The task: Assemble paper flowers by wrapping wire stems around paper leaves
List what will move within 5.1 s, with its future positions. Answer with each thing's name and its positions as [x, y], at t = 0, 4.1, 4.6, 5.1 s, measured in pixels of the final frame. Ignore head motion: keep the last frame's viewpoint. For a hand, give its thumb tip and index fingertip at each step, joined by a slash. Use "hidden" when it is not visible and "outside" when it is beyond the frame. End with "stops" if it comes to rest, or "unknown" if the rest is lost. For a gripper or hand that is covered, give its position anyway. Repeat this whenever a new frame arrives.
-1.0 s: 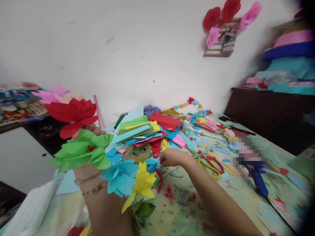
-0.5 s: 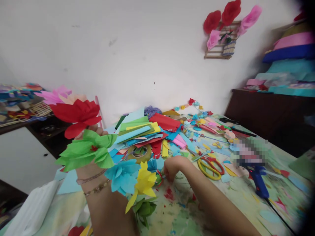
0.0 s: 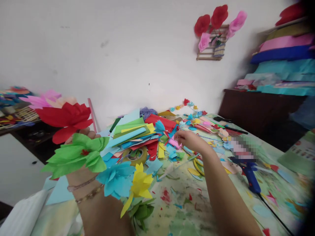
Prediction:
wire stem with large multicolored paper flowers: [85, 151] hidden hidden [114, 138]
thin light blue wrapped wire: [183, 164] [183, 164] [183, 164] [176, 155]
garland of small paper flowers: [168, 139] [181, 104] [179, 108] [179, 108]
right hand: [179, 139]/[174, 141] [179, 111]/[179, 113] [170, 138]/[167, 140] [185, 158]/[181, 162]

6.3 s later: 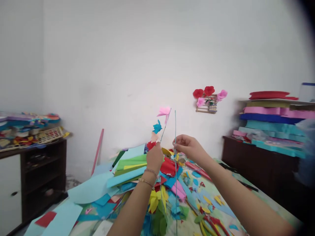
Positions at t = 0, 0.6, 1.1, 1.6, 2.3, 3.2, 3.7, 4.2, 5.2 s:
wire stem with large multicolored paper flowers: [157, 157] [156, 162] [155, 162] [154, 163] [154, 163] [154, 163] [144, 173] [142, 183] [142, 183]
thin light blue wrapped wire: [176, 167] [182, 157] [184, 154] [187, 153] [184, 154] [185, 159] [189, 149] [197, 138] [199, 154]
left hand: [158, 149]/[159, 144] [157, 151]/[158, 145] [158, 152]/[158, 148] [155, 154]/[156, 147] [157, 156]/[159, 147] [155, 155]/[157, 146] [146, 160]/[146, 158] [187, 207]/[188, 199] [198, 232]/[194, 233]
right hand: [173, 146]/[174, 145] [181, 141]/[183, 140] [181, 143]/[184, 142] [185, 139]/[187, 139] [181, 140]/[184, 139] [184, 143]/[187, 143] [187, 151]/[189, 150] [195, 135]/[196, 136] [196, 132]/[197, 133]

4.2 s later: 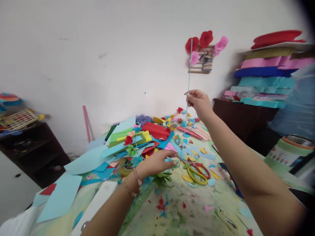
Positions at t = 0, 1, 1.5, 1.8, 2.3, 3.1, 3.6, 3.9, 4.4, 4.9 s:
thin light blue wrapped wire: [188, 98] [188, 115] [167, 118] [170, 116] [168, 120] [170, 128] [178, 133] [180, 128] [181, 129] [189, 118]
left hand: [177, 162]/[178, 155] [185, 179]/[181, 179] [183, 173]/[179, 173] [183, 175]/[177, 174] [183, 171]/[179, 176] [180, 170]/[180, 180] [181, 174]/[175, 178] [180, 171]/[175, 175] [175, 163]/[171, 167] [175, 162]/[171, 166]
right hand: [186, 95]/[187, 96] [188, 91]/[189, 92] [168, 129]/[170, 133] [167, 128]/[171, 131] [167, 128]/[171, 132] [168, 130]/[171, 130] [178, 133]/[175, 136] [180, 136]/[176, 137] [171, 154]/[175, 155] [174, 154]/[176, 155]

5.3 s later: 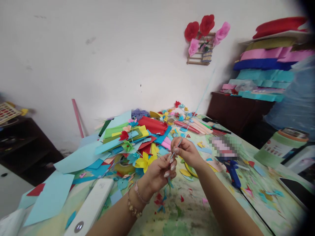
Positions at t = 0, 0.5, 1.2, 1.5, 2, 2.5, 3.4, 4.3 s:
wire stem with large multicolored paper flowers: [129, 146] [129, 146] [129, 146] [129, 146] [129, 146] [130, 148] [131, 144] [125, 126]
thin light blue wrapped wire: [195, 113] [208, 105] [198, 107] [189, 110] [172, 111] [167, 113] [159, 139] [166, 111]
left hand: [176, 162]/[171, 163] [196, 185]/[195, 193] [196, 196]/[207, 197] [141, 141]/[142, 142] [126, 142]/[127, 146] [138, 150]/[135, 153] [135, 147]/[135, 151] [131, 133]/[129, 134]
right hand: [174, 149]/[176, 150] [180, 144]/[182, 146] [183, 142]/[187, 145] [181, 147]/[184, 147] [172, 152]/[175, 153] [171, 155]/[174, 156] [172, 169]/[173, 168] [162, 157]/[161, 159]

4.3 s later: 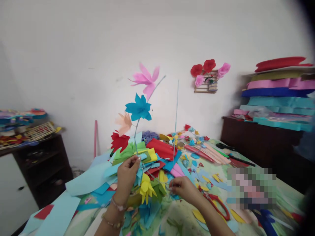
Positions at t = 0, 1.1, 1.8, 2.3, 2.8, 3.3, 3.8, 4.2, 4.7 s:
wire stem with large multicolored paper flowers: [136, 152] [139, 156] [136, 156] [138, 156] [142, 156] [146, 160] [145, 158] [146, 160] [150, 160]
thin light blue wrapped wire: [175, 136] [169, 139] [170, 144] [169, 141] [178, 139] [161, 145] [175, 145] [171, 147] [168, 147]
left hand: [141, 158]/[138, 159] [144, 159]/[143, 161] [141, 158]/[140, 161] [143, 159]/[142, 162] [145, 160]/[144, 162] [148, 163]/[146, 164] [147, 163]/[147, 164] [147, 163]/[147, 164] [148, 124]/[148, 121]
right hand: [170, 190]/[169, 192] [169, 191]/[165, 189] [168, 199]/[165, 194] [172, 197]/[168, 196] [171, 196]/[170, 194] [175, 198]/[170, 198] [175, 199]/[170, 198] stops

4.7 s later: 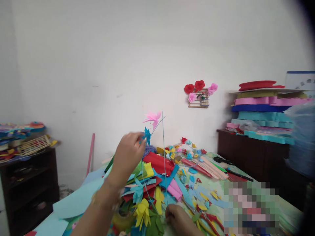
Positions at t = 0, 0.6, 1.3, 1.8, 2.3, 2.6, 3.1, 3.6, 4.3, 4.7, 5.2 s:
wire stem with large multicolored paper flowers: [143, 172] [141, 172] [141, 175] [138, 176] [129, 181] [130, 192] [138, 189] [138, 184] [143, 184] [148, 186] [150, 183]
thin light blue wrapped wire: [164, 161] [165, 162] [165, 153] [161, 151] [151, 156] [150, 164] [159, 168] [161, 166] [160, 165] [162, 164] [164, 159]
left hand: [144, 140]/[144, 136] [167, 119]/[162, 123] [164, 117]/[162, 117] [162, 116]/[158, 116] [135, 116]/[133, 117] [129, 127]/[128, 127] [136, 128]/[135, 129] [138, 126]/[136, 125] [134, 126]/[133, 124] [130, 128]/[129, 126] [129, 127]/[128, 126]
right hand: [172, 221]/[166, 221] [172, 220]/[166, 222] [171, 219]/[166, 220] [172, 221]/[167, 220] [180, 215]/[178, 209] [187, 220]/[187, 215] [190, 220]/[189, 219] [190, 219]/[191, 216] [194, 212]/[194, 209] [204, 199]/[205, 198] [207, 195]/[210, 196]

